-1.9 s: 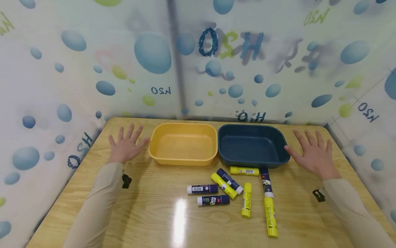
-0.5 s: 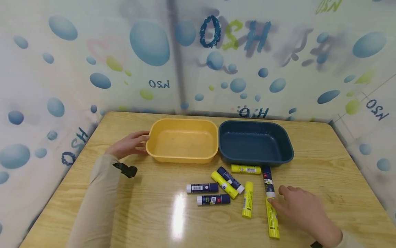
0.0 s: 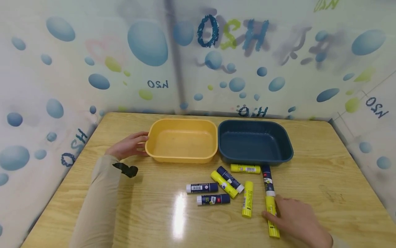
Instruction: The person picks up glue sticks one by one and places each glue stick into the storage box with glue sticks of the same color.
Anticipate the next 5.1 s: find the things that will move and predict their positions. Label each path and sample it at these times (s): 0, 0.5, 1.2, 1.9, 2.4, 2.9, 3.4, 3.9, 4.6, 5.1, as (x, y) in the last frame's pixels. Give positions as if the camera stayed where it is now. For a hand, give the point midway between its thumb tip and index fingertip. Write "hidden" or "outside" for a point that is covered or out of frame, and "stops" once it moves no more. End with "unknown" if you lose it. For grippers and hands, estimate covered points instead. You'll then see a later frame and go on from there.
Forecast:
yellow glue stick: (272, 217) (275, 216) (275, 198) (267, 172) (263, 155) (255, 146) (248, 139) (235, 142) (227, 143) (224, 142)
right hand: (265, 214) (264, 211) (266, 198) (256, 170) (254, 152) unknown

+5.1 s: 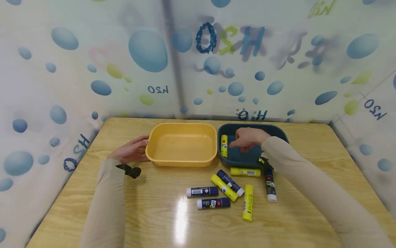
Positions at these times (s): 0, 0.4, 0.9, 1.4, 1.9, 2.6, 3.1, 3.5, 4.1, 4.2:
navy glue stick with white end: (270, 186) (270, 186) (270, 186) (270, 186) (270, 185) (271, 185) (270, 189) (265, 190) (249, 187) (245, 185)
right hand: (232, 147) (243, 155) (262, 177) (268, 183) (265, 183) (264, 182) (261, 187) (256, 189) (243, 188) (239, 187)

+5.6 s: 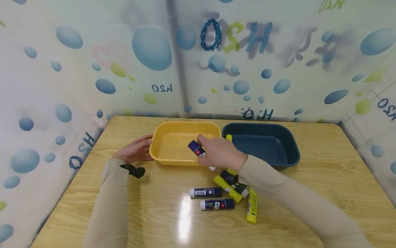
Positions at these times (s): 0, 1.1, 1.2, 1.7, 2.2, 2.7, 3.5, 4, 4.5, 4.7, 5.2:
navy glue stick with white end: (202, 155) (201, 139) (200, 139) (203, 142) (205, 144) (202, 144) (213, 144) stops
right hand: (196, 154) (197, 140) (197, 140) (199, 142) (200, 142) (198, 141) (209, 149) (218, 159) (229, 175) (232, 180) (242, 192)

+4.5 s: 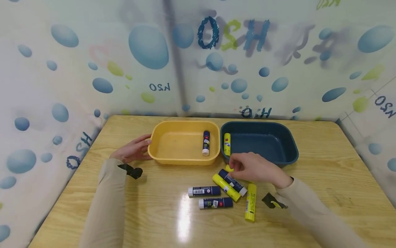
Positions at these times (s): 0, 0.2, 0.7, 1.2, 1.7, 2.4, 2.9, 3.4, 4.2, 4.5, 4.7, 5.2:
yellow glue stick: (251, 202) (251, 202) (251, 202) (251, 202) (250, 204) (250, 203) (252, 203) (250, 194) (252, 159) (252, 155) (251, 152) (249, 148)
right hand: (227, 173) (230, 179) (240, 190) (246, 208) (245, 210) (244, 209) (246, 209) (245, 200) (248, 162) (247, 157) (248, 154) (245, 150)

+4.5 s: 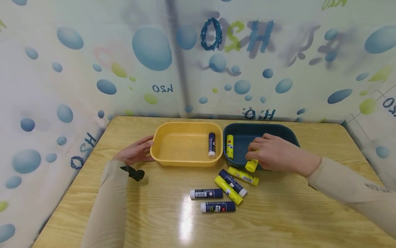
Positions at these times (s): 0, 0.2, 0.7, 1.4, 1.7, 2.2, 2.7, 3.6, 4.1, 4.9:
yellow glue stick: (255, 158) (254, 155) (252, 150) (241, 150) (239, 149) (241, 151) stops
right hand: (250, 160) (251, 157) (248, 153) (240, 157) (238, 157) (237, 156) (239, 156) (242, 177) (245, 179) (246, 179)

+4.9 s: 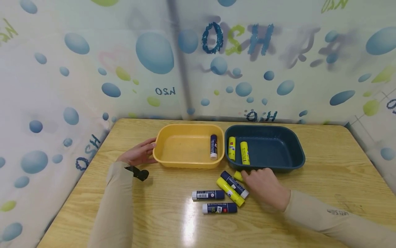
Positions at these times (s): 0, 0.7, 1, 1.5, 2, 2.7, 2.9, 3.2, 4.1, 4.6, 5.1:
yellow glue stick: (248, 180) (249, 180) (249, 181) (250, 181) (250, 177) (253, 162) (257, 156) (261, 149) (268, 145) (261, 153) (252, 153)
right hand: (247, 180) (246, 181) (246, 181) (247, 182) (247, 177) (251, 164) (254, 157) (259, 149) (262, 145) (255, 151) (246, 153)

